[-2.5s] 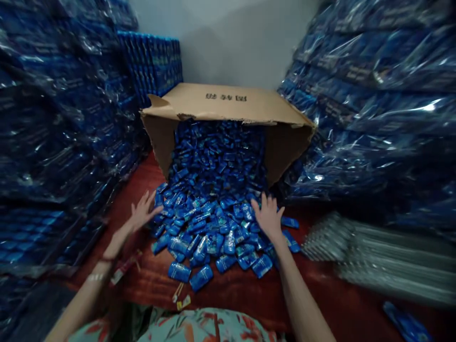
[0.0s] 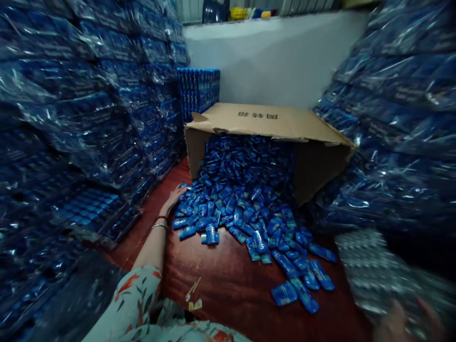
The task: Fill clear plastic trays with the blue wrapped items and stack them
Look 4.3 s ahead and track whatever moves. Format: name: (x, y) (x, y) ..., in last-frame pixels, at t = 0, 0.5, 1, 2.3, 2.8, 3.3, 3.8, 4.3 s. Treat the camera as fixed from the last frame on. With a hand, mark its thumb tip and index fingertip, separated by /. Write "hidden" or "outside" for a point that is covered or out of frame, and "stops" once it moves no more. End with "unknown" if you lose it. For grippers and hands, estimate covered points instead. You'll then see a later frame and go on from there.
clear plastic tray: hidden hidden (242, 240) (205, 242) (185, 232) (166, 236) (150, 246) (151, 240)
clear plastic tray: hidden hidden hidden hidden hidden (160, 210) (142, 209) (142, 209)
left hand: (186, 189)/(185, 186) (202, 202)/(197, 196) (208, 227)/(202, 210) (205, 239)/(198, 225) (181, 233)/(183, 224) (162, 232)/(164, 226) (158, 243)/(144, 238) (153, 237)/(146, 231)

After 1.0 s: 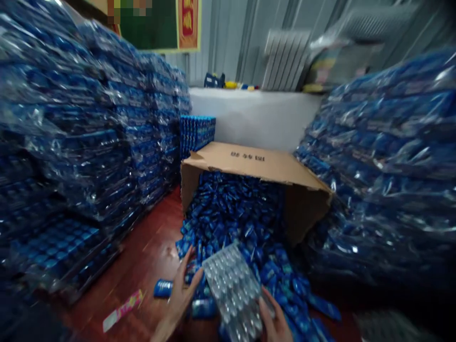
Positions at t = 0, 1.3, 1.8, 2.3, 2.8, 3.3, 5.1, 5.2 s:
clear plastic tray: (234, 290) (190, 288) (161, 273) (131, 281) (103, 292) (104, 283) (97, 279) (89, 278)
left hand: (197, 271)/(191, 249) (191, 289)/(185, 269) (164, 281)/(168, 267) (142, 278)/(144, 269) (134, 295)/(118, 286) (129, 286)/(123, 276) (123, 286)/(118, 273) (116, 289)/(112, 273)

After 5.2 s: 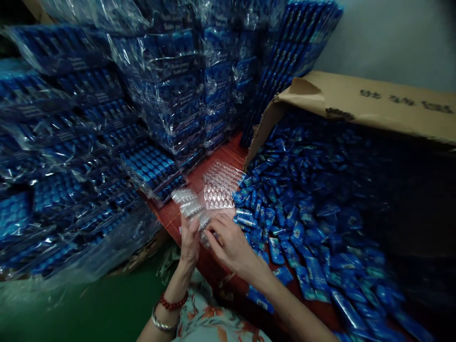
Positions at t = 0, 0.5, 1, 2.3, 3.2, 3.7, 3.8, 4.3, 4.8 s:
clear plastic tray: (192, 213) (182, 220) (194, 217) (290, 265) (267, 297) (315, 329) stops
clear plastic tray: hidden (205, 180) (208, 200) stops
blue wrapped item: hidden hidden hidden hidden (316, 278) (348, 322) (331, 320) (374, 337) (324, 290)
blue wrapped item: hidden hidden hidden hidden (263, 257) (270, 260) (267, 257) (271, 252) (279, 274)
left hand: (195, 217)/(189, 202) (177, 219)/(175, 208) (204, 226)/(186, 210) (248, 242)/(240, 239) (228, 279)/(225, 263) (259, 268)/(269, 260) (260, 258)/(274, 254) (262, 259)/(273, 245) (264, 270)/(262, 252)
right hand: (208, 229)/(206, 236) (219, 210)/(216, 211) (205, 245)/(208, 240) (278, 254)/(274, 253) (291, 273)/(292, 260) (308, 310)/(308, 297) (297, 319)/(287, 305) (318, 327)/(326, 314) (294, 281)/(276, 266)

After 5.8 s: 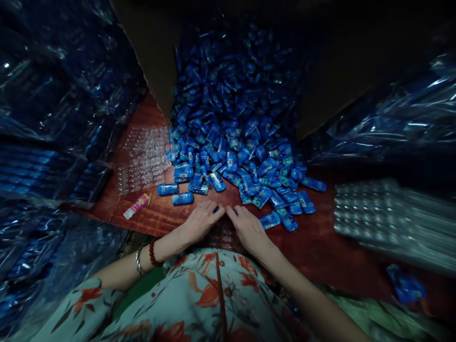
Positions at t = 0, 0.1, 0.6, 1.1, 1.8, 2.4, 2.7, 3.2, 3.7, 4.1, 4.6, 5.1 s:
clear plastic tray: (222, 235) (222, 235) (222, 235) (222, 235) (222, 235) (207, 227) (204, 225) (217, 216) (222, 221) (213, 217) stops
blue wrapped item: (234, 211) (230, 210) (216, 203) stops
blue wrapped item: (216, 209) (215, 208) (197, 206) stops
blue wrapped item: (183, 199) (183, 199) (183, 197) (182, 215) (199, 220) (200, 219) (196, 215) (199, 212) (203, 209) (205, 206) stops
blue wrapped item: hidden hidden (228, 180) (243, 217) (215, 219) (217, 207) stops
blue wrapped item: (168, 189) (168, 189) (168, 189) (168, 189) (168, 189) (168, 189) (168, 189) (168, 189) (168, 189) (168, 189) (173, 191) (193, 224)
blue wrapped item: (269, 220) (269, 220) (269, 220) (269, 220) (269, 220) (269, 220) (269, 220) (269, 220) (269, 220) (269, 220) (249, 226) (234, 223)
left hand: (212, 216)/(223, 209) (211, 215)/(223, 208) (185, 201)/(179, 194) (179, 215)/(178, 203) (194, 221)/(199, 217) (193, 221)/(201, 213) (195, 221)/(192, 207) (222, 208)/(220, 195) (220, 212)/(224, 190) (156, 201)/(155, 191) (170, 194)/(173, 187) (187, 229)/(189, 221)
right hand: (236, 218)/(224, 207) (233, 216)/(222, 205) (215, 185)/(222, 181) (246, 219)/(246, 212) (223, 222)/(214, 218) (223, 199)/(211, 193) (208, 187)/(202, 188) (332, 255)/(330, 253) (323, 307)/(317, 310) (287, 227)/(285, 217) (252, 233)/(254, 221) (240, 228)/(235, 218)

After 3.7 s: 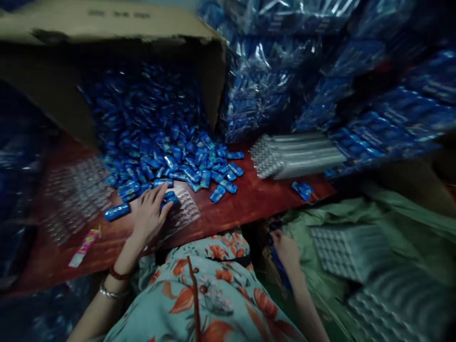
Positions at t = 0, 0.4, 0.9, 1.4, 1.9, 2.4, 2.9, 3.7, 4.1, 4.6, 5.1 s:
blue wrapped item: (117, 212) (117, 212) (124, 212) (149, 223) (158, 216) (159, 211) (158, 209) (156, 204) (150, 204) stops
blue wrapped item: (217, 194) (217, 194) (204, 205) (186, 206) (176, 211) (176, 208) (172, 205) (170, 201) stops
blue wrapped item: hidden hidden hidden hidden hidden hidden hidden hidden (200, 184) (182, 203) (175, 210)
blue wrapped item: hidden hidden hidden hidden hidden hidden hidden hidden (128, 189) (129, 191) (127, 217)
left hand: (169, 201)/(167, 184) (105, 226)/(101, 218) (122, 217)/(124, 209) (146, 232)/(147, 225) (158, 225)/(165, 215) (160, 223)/(167, 207) (157, 219)/(163, 207) (159, 216)/(162, 206) (147, 194)/(138, 190) (150, 188)/(143, 184) (124, 214)/(119, 211)
right hand: (271, 232)/(271, 237) (225, 190)/(223, 185) (207, 209)/(207, 201) (192, 207)/(187, 202) (185, 210)/(176, 212) (181, 211)/(171, 213) (177, 207)/(169, 203) (190, 193)/(184, 187) (197, 185)/(199, 177) (186, 204)/(182, 197) (183, 209)/(173, 212)

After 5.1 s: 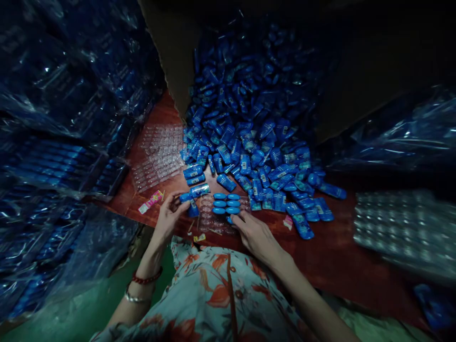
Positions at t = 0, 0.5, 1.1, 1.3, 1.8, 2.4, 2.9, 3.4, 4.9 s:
blue wrapped item: (189, 202) (212, 221) (217, 215) stops
blue wrapped item: (200, 190) (200, 190) (199, 187) (198, 186) (187, 190) (214, 224) (217, 221) stops
blue wrapped item: (227, 182) (227, 182) (227, 182) (220, 180) (260, 212) (231, 225) stops
blue wrapped item: hidden hidden hidden hidden hidden hidden (191, 173) (192, 169) (217, 232)
blue wrapped item: hidden hidden hidden hidden hidden hidden hidden (260, 192) (232, 233)
left hand: (188, 201)/(185, 192) (210, 226)/(219, 223) (196, 195)/(204, 187) (191, 189)/(198, 183) (185, 193)/(182, 189) (203, 232)/(214, 223) (216, 233)/(226, 224) (200, 178)/(197, 167) (212, 234)/(220, 223)
right hand: (241, 224)/(229, 220) (239, 226)/(227, 219) (237, 187)/(231, 185) (222, 182)/(217, 173) (259, 210)/(259, 196) (235, 230)/(226, 225) (241, 227)/(236, 214) (263, 194)/(263, 189) (238, 234)/(232, 222)

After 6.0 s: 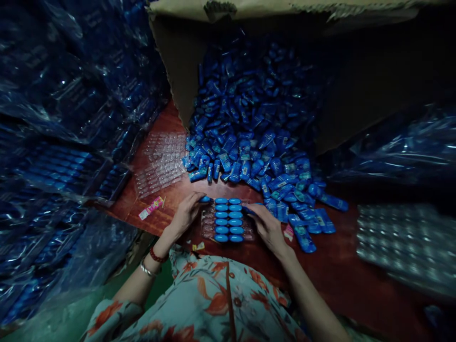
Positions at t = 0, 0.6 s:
left hand: (202, 201)/(207, 196) (206, 207)/(211, 206)
right hand: (254, 215)/(246, 206) (252, 212)/(236, 202)

